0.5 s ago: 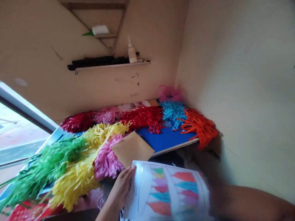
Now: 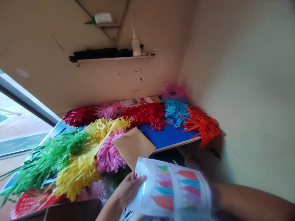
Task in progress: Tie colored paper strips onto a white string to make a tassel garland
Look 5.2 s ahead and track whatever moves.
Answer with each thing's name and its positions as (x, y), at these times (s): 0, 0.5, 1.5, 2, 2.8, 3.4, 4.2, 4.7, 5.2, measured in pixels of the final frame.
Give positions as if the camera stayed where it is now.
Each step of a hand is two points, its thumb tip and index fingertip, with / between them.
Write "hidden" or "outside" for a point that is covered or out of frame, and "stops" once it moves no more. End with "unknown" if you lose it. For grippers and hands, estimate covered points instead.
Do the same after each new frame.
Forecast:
white envelope with tassel garland picture: (170, 192) (153, 174) (157, 172) (159, 172) (154, 172) (152, 173) (153, 168) (153, 171) (154, 171)
left hand: (146, 180)/(150, 174) (131, 178)/(135, 171) (146, 166)/(145, 162) (146, 167)/(139, 157) (141, 163)/(139, 157) (138, 166)/(138, 162) (138, 153)/(140, 150) (141, 160)/(143, 157) (143, 165)/(143, 161)

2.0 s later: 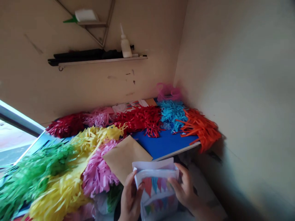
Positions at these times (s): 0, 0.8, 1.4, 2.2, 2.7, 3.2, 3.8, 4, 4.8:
white envelope with tassel garland picture: (157, 190) (150, 194) (149, 198) (150, 190) (150, 196) (152, 199) (150, 204) (150, 209) (155, 206)
left hand: (141, 186)/(132, 173) (133, 185)/(132, 176) (130, 190)/(130, 184) (130, 170)/(134, 165) (134, 181)/(137, 174) (135, 191)/(136, 183) (141, 201)/(141, 191) (140, 206)/(139, 189) (142, 196)/(141, 190)
right hand: (171, 179)/(174, 165) (163, 174)/(158, 167) (164, 178)/(157, 168) (155, 158)/(149, 153) (157, 162)/(152, 159) (158, 179)/(153, 173) (152, 191)/(145, 187) (146, 199)/(138, 196) (150, 194)/(145, 193)

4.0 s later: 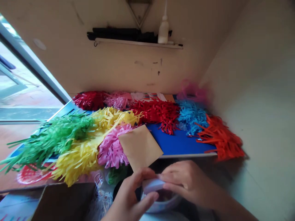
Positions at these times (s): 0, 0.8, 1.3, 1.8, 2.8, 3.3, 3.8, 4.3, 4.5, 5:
white envelope with tassel garland picture: (159, 194) (164, 198) (170, 196) (187, 194) (183, 197) (170, 190) (158, 181) (160, 154) stops
brown paper envelope: (141, 148) (141, 148) (141, 148) (141, 148) (141, 148) (141, 148) (141, 148) (142, 135) (148, 133) (161, 152)
left hand: (157, 190)/(156, 174) (158, 182)/(156, 176) (161, 169)/(164, 155) (174, 174)/(188, 168) (162, 178)/(174, 171) (155, 176)/(158, 170) (150, 167)/(154, 163) (125, 144)/(123, 144) (133, 137)/(129, 139) (132, 134)/(121, 132)
right hand: (164, 186)/(154, 180) (166, 183)/(160, 180) (171, 182)/(168, 171) (175, 184)/(174, 181) (175, 183)/(172, 164) (179, 172)/(175, 169) (161, 141)/(160, 131) (154, 126)/(156, 126) (161, 128)/(166, 122) (184, 129)/(182, 123)

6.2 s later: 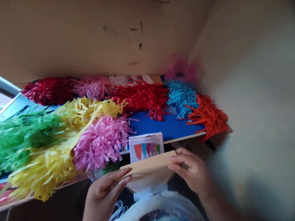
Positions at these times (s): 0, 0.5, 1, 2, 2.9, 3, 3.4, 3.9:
brown paper envelope: (148, 172) (151, 173) (153, 179) (152, 187) (149, 183) (149, 184) (150, 186) (152, 187)
left hand: (127, 178)/(127, 170) (129, 179)/(130, 174) (135, 176)/(138, 177) (147, 176)/(149, 175) (148, 181)/(151, 178) (148, 181)/(151, 181) (147, 181)/(152, 181) (144, 179)/(147, 181)
right hand: (170, 164)/(168, 161) (171, 165)/(170, 164) (168, 168)/(167, 167) (154, 172)/(159, 176) (155, 173)/(159, 178) (155, 174)/(159, 179) (155, 175)/(159, 180) (159, 174)/(162, 176)

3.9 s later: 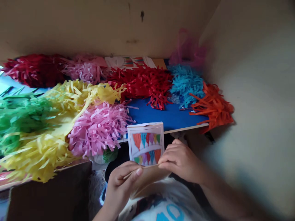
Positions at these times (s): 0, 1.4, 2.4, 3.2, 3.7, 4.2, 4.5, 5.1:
brown paper envelope: (150, 176) (152, 171) (162, 174) (162, 174) (165, 164) (163, 170) (156, 168) (157, 172)
left hand: (142, 169)/(145, 170) (130, 165)/(127, 152) (156, 163)/(164, 163) (154, 165)/(162, 165) (141, 161)/(141, 154) (133, 158)/(134, 161) (144, 160)/(146, 158) (138, 155)/(144, 153)
right hand: (158, 164)/(161, 167) (172, 153)/(179, 163) (165, 162)/(165, 166) (166, 163)/(165, 167) (184, 147)/(184, 152) (180, 140)/(178, 140) (149, 157)/(145, 156) (146, 155)/(142, 156)

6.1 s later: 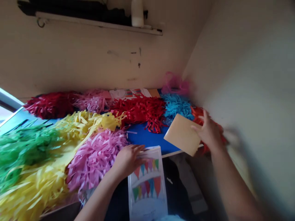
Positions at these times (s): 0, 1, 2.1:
white envelope with tassel garland picture: (147, 183) (177, 200) (198, 201)
left hand: (146, 157)/(145, 146) (159, 211)/(167, 199) (176, 217)/(196, 211)
right hand: (193, 126)/(205, 110) (186, 206)/(209, 162) outside/(194, 214)

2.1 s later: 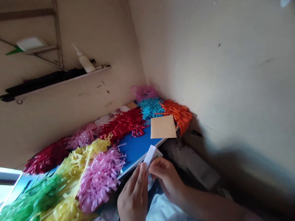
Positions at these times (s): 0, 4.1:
brown paper envelope: (163, 127) (101, 120)
left hand: (144, 177)/(144, 164) outside
right hand: (149, 169)/(152, 169) (114, 132)/(116, 128)

